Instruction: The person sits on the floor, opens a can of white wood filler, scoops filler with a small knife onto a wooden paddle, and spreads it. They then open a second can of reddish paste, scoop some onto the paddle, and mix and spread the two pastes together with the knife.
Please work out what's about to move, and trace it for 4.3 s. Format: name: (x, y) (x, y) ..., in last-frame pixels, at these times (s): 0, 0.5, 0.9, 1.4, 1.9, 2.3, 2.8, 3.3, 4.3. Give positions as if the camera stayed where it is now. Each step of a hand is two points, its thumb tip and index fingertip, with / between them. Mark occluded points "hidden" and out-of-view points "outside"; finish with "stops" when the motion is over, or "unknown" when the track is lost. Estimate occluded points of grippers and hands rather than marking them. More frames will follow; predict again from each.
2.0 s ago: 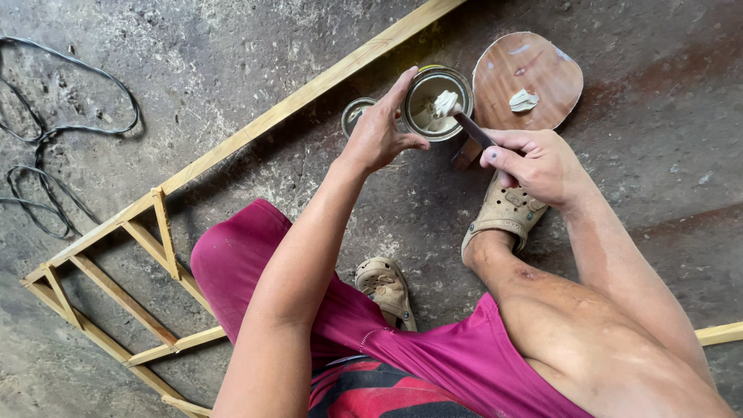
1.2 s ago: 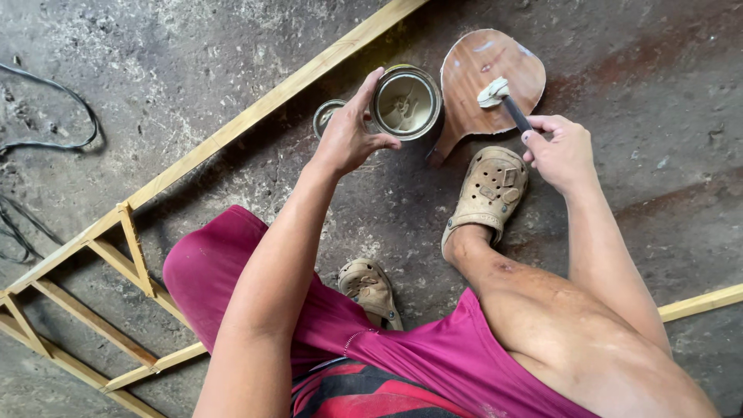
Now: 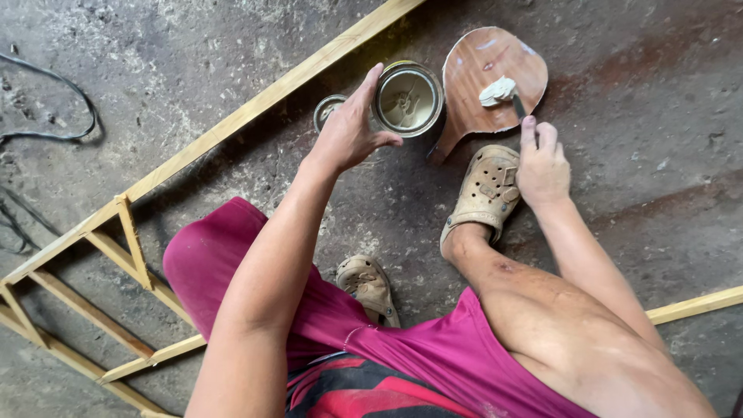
yellow and black filler can: (409, 100) (409, 97) (409, 97) (409, 97) (417, 97) (326, 113) (286, 137) stops
round metal can lid: (330, 113) (346, 119) (352, 93) (407, 99) (415, 97) (320, 116) (273, 145) stops
small knife: (519, 107) (536, 101) (538, 114) (531, 114) (528, 106) (534, 107) (551, 106) (546, 136) (486, 126)
wooden paddle: (493, 84) (493, 84) (493, 84) (493, 84) (493, 84) (493, 84) (493, 84) (481, 81) (439, 84)
left hand: (402, 146)/(378, 64) (347, 147)/(354, 90) (370, 125)/(343, 63) (405, 146)/(391, 88) (413, 141)/(426, 65) (317, 154)/(342, 88) (446, 158)/(427, 144) (415, 138)/(426, 89) (371, 130)/(391, 82)
right hand: (531, 145)/(532, 115) (548, 139)/(551, 109) (544, 145)/(545, 118) (533, 147)/(537, 122) (535, 142)/(537, 116) (550, 138)/(548, 108) (558, 136)/(561, 115) (556, 158)/(560, 149) (494, 150)/(491, 140)

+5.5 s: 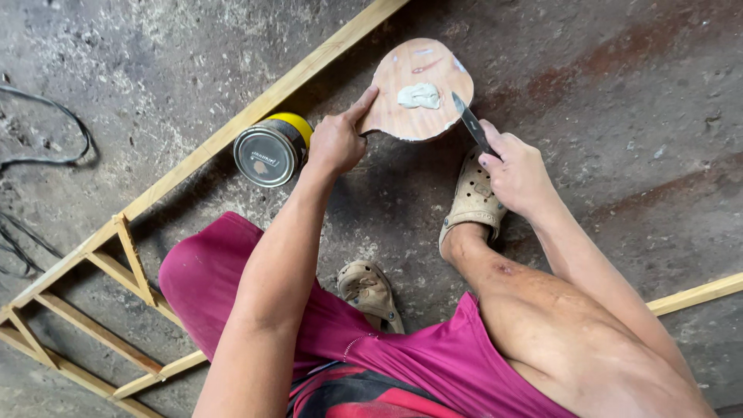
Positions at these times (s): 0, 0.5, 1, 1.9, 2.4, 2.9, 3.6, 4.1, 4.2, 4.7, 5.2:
small knife: (474, 127) (483, 163) (486, 135) (483, 123) (477, 94) (503, 136) (491, 128) (506, 142) (496, 133) (488, 144) (480, 121)
wooden paddle: (419, 91) (420, 88) (418, 94) (413, 93) (414, 92) (433, 84) (443, 75) (438, 75) (437, 76) (438, 82) (434, 73)
left hand: (356, 132)/(376, 85) (356, 134)/(376, 83) (356, 134)/(375, 86) (354, 129)/(371, 83) (350, 126)/(371, 83) (380, 143)/(386, 90) (395, 144)/(391, 88) (386, 141)/(388, 87) (383, 142)/(387, 88) stops
right hand: (485, 159)/(482, 120) (490, 190)/(488, 154) (495, 162)/(487, 132) (502, 140)/(499, 132) (496, 118)/(492, 100) (515, 164)/(512, 148) (508, 162)/(506, 137) (520, 177)/(516, 151) (520, 166)/(511, 144) (508, 167)/(496, 148) (502, 151)/(490, 140)

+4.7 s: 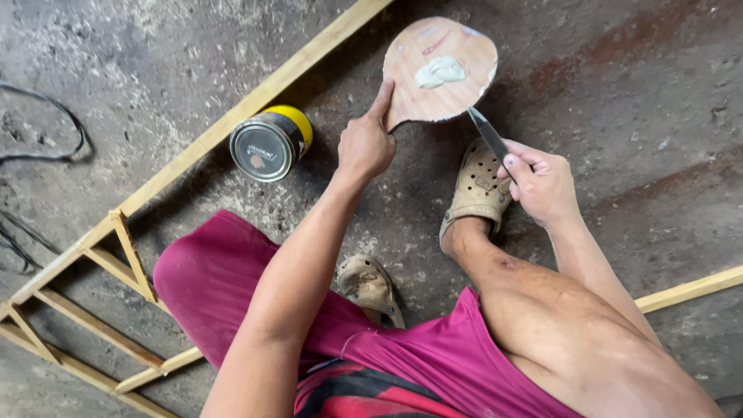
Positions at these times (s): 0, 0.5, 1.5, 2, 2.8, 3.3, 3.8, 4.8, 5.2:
small knife: (490, 136) (482, 112) (486, 146) (478, 151) (471, 122) (483, 132) (516, 113) (492, 129) (483, 134)
left hand: (378, 135)/(388, 76) (376, 136)/(384, 76) (380, 135)/(384, 75) (386, 138)/(387, 77) (387, 138)/(388, 76) (385, 139)/(389, 77) (363, 122)/(381, 76) (357, 120)/(382, 70) (357, 119)/(383, 70)
right hand: (510, 159)/(498, 140) (504, 143)/(491, 132) (502, 166)/(491, 165) (495, 169)/(488, 181) (489, 154)/(479, 160) (503, 170)/(493, 148) (542, 135)/(531, 123) (508, 150)/(498, 133) (501, 155)/(493, 145)

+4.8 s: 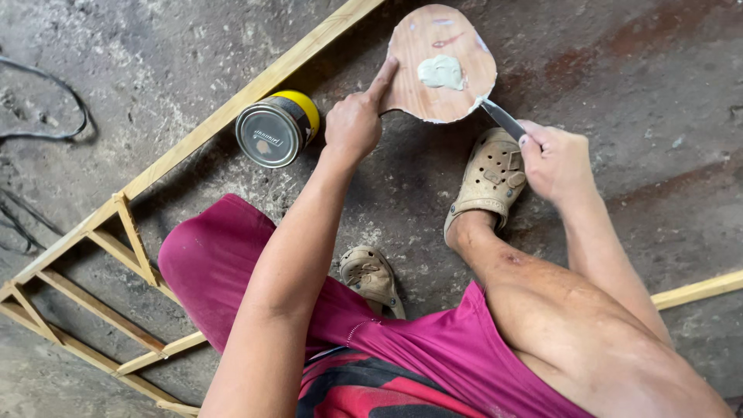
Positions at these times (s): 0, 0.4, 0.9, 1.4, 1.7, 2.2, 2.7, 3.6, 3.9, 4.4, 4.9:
small knife: (504, 120) (494, 125) (492, 134) (490, 131) (501, 116) (497, 119) (515, 112) (486, 136) (496, 130) (506, 124) (483, 148)
wooden paddle: (440, 66) (440, 67) (436, 69) (434, 68) (432, 67) (433, 67) (435, 86) (433, 82) (434, 82) (434, 85) (434, 95)
left hand: (364, 107)/(392, 55) (365, 106)/(393, 55) (365, 105)/(392, 58) (363, 103)/(391, 57) (361, 104)/(391, 57) (362, 100)/(391, 53) (369, 125)/(393, 76) (366, 125)/(390, 72) (367, 123)/(389, 73) (362, 121)/(392, 73) (364, 125)/(395, 80)
right hand: (519, 142)/(509, 124) (511, 147)/(503, 137) (521, 140)/(513, 126) (521, 134)/(513, 118) (527, 129)/(524, 116) (512, 141)/(507, 126) (541, 127)/(536, 111) (504, 148)/(503, 136) (506, 154)/(506, 146) (527, 143)/(525, 134) (507, 156)/(504, 153)

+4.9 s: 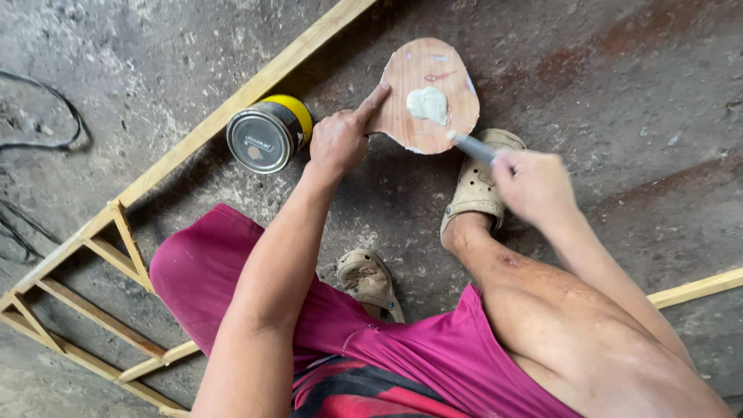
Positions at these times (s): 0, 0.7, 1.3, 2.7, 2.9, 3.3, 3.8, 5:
small knife: (476, 149) (478, 131) (504, 82) (503, 116) (480, 117) (507, 115) (503, 143) (488, 154)
wooden paddle: (426, 96) (440, 91) (438, 91) (442, 88) (443, 87) (444, 86) (446, 79) (442, 86)
left hand: (357, 128)/(387, 82) (373, 130)/(399, 82) (372, 126)/(397, 81) (377, 122)/(401, 77) (375, 124)/(401, 77) (376, 129)/(400, 79) (376, 130)/(399, 77) (374, 122)/(399, 79)
right hand: (500, 157)/(497, 154) (499, 141)/(502, 142) (520, 122)/(513, 106) (516, 139)/(511, 135) (505, 153)/(497, 128) (528, 160)/(524, 124) (512, 171)/(517, 145) (511, 175)/(500, 159)

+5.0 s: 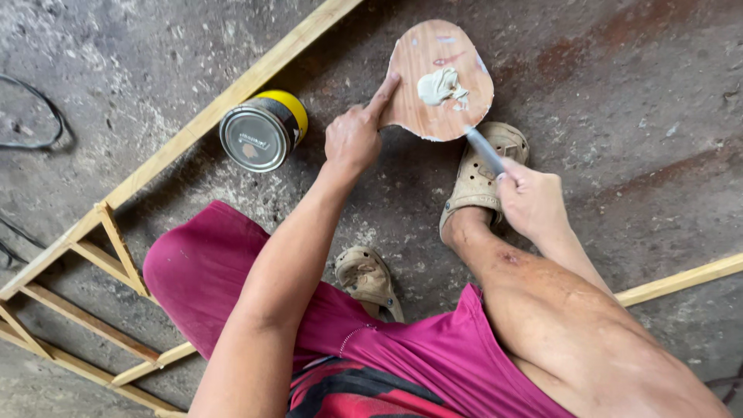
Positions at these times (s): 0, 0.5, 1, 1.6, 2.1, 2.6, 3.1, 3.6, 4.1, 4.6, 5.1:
small knife: (485, 151) (504, 133) (494, 123) (488, 118) (474, 120) (494, 131) (492, 113) (483, 128) (477, 135) (495, 136) (495, 134)
wooden paddle: (438, 81) (441, 77) (439, 80) (439, 81) (435, 80) (443, 73) (438, 70) (443, 66) (444, 70) (434, 66) (433, 68)
left hand: (369, 119)/(394, 74) (368, 123)/(394, 69) (370, 125)/(398, 74) (368, 121)/(397, 71) (365, 116)/(396, 70) (371, 119)/(393, 67) (368, 116)/(390, 65) (368, 118)/(392, 65) (368, 116)/(393, 66) (360, 113)/(388, 60) (360, 113)/(388, 61)
right hand: (509, 171)/(497, 156) (517, 164)/(505, 143) (504, 149)/(496, 140) (505, 137)/(498, 126) (497, 159)/(492, 126) (501, 162)/(504, 136) (505, 139)/(490, 152) (507, 154)/(492, 166) (503, 162)/(496, 143) (516, 166)/(512, 146) (507, 163)/(498, 147)

